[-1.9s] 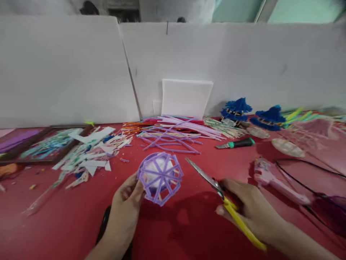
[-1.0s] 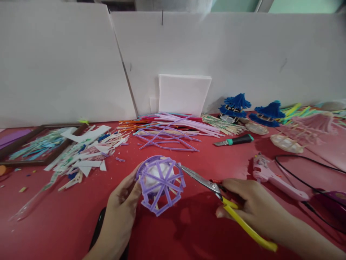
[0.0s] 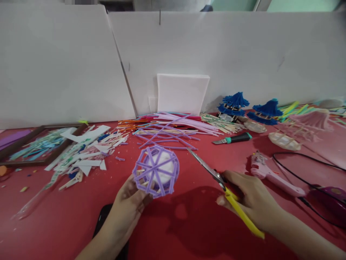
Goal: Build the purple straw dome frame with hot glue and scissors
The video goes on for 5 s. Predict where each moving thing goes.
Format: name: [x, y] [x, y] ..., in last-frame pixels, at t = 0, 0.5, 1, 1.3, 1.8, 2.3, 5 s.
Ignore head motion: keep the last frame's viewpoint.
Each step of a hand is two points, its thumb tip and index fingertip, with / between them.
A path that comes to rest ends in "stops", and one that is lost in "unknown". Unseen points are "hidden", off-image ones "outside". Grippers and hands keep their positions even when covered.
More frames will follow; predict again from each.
purple straw dome frame: [159, 180] [164, 176] [168, 181] [170, 186] [171, 192] [163, 185] hidden
yellow and red scissors: [224, 187] [219, 185] [215, 185] [213, 185] [214, 185] [215, 188] [218, 191]
right hand: [211, 194]/[228, 194] [211, 192]/[226, 192] [210, 191]/[223, 190] [210, 188]/[221, 187] [217, 185]/[228, 193] [212, 191]/[230, 198] [208, 204]/[226, 202]

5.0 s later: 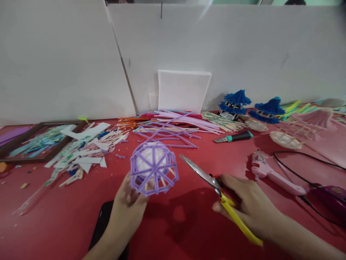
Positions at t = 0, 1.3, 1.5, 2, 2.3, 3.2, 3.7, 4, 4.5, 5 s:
purple straw dome frame: hidden [160, 172] [152, 171] [153, 172] [159, 173] [162, 169] [152, 167] [152, 161] [154, 161] [155, 163]
yellow and red scissors: [218, 189] [224, 198] [219, 184] [216, 189] [217, 190] [212, 167] [219, 201] [212, 218] stops
right hand: [208, 202]/[227, 201] [212, 198]/[232, 207] [211, 191]/[229, 196] [208, 200]/[223, 197] [210, 199]/[224, 197] [212, 175]/[224, 182] [216, 218]/[224, 216] [220, 242]/[223, 240] [219, 234]/[215, 230] [216, 233]/[221, 232]

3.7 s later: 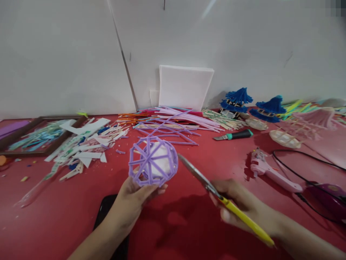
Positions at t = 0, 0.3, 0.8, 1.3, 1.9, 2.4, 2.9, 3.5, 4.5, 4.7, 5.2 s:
purple straw dome frame: [153, 162] [153, 156] [155, 157] [156, 158] [159, 158] [160, 157] [158, 156] [176, 175] [181, 187] [180, 188] [179, 186]
yellow and red scissors: [218, 196] [213, 210] [213, 208] [212, 209] [213, 208] [213, 207] [219, 181] [209, 164] [212, 165] stops
left hand: [162, 181]/[155, 175] [159, 177]/[149, 179] [160, 178]/[153, 171] [160, 178]/[154, 171] [159, 176]/[153, 172] [159, 176]/[151, 171] [158, 175]/[151, 169] [172, 191]/[168, 176] [173, 202]/[179, 200] [172, 199]/[180, 202] [163, 198]/[178, 197]
right hand: [215, 212]/[222, 210] [220, 234]/[221, 232] [219, 226]/[214, 223] [215, 226]/[220, 225] [205, 230]/[222, 223] [202, 231]/[224, 225] [205, 189]/[225, 194] [210, 188]/[209, 167] [193, 220]/[197, 182] [195, 209]/[192, 202] [198, 205]/[189, 204]

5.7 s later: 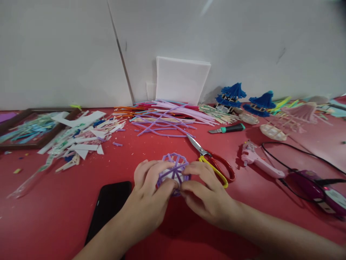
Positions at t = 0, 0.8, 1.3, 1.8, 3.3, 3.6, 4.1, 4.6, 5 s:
purple straw dome frame: [174, 173] [173, 173] [172, 174] [173, 175] [169, 176] [168, 176] [168, 177] [167, 178] [166, 180]
pink hot glue gun: [258, 160] [258, 160] [251, 155] [247, 205] [221, 223] [219, 223] [221, 215] [221, 215] [224, 216]
left hand: [163, 186]/[175, 184] [172, 188]/[176, 189] [168, 187]/[172, 182] [171, 187]/[176, 186] [171, 187]/[175, 191] [170, 187]/[172, 193] [171, 188]/[172, 195] [172, 191]/[172, 199] [172, 189]/[172, 197]
right hand: [188, 189]/[181, 190] [195, 176]/[193, 172] [260, 165]/[260, 167] [241, 203]/[232, 196] [225, 230]/[215, 206] [222, 226]/[215, 208] [232, 223]/[218, 208] [229, 223]/[220, 213] [239, 227]/[223, 213]

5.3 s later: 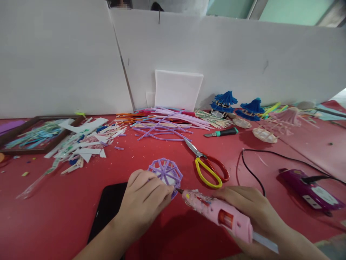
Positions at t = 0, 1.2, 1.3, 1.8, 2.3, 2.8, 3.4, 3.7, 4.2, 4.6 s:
pink hot glue gun: [216, 212] [216, 209] [216, 211] [220, 208] [214, 205] [213, 204] [212, 201] stops
left hand: [170, 187]/[170, 194] [171, 187]/[172, 195] [170, 187]/[171, 195] [168, 184]/[171, 187] [167, 182]/[171, 184] [169, 181]/[171, 185] [168, 181]/[171, 185] [168, 181]/[171, 185] stops
right hand: [229, 220]/[213, 205] [226, 217]/[212, 204] [225, 217]/[213, 202] [223, 212]/[216, 204] [222, 205]/[213, 202] [221, 207]/[215, 207] [221, 205]/[218, 214] [222, 204]/[220, 214] stops

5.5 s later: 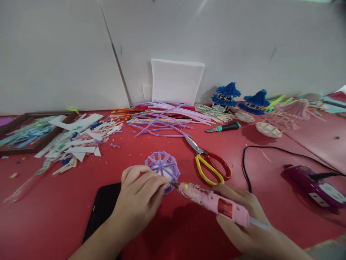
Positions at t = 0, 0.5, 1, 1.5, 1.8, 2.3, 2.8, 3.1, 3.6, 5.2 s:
pink hot glue gun: [214, 201] [213, 200] [212, 199] [214, 204] [213, 206] [211, 204] [211, 205] [211, 205] [211, 205] [246, 159]
right hand: [225, 204]/[218, 213] [226, 205]/[223, 215] [226, 206]/[224, 217] [224, 206]/[218, 210] [221, 209]/[210, 201] [220, 209]/[209, 202] [219, 209]/[207, 199] [219, 208]/[207, 201] [219, 209]/[207, 203] [259, 157]/[246, 146]

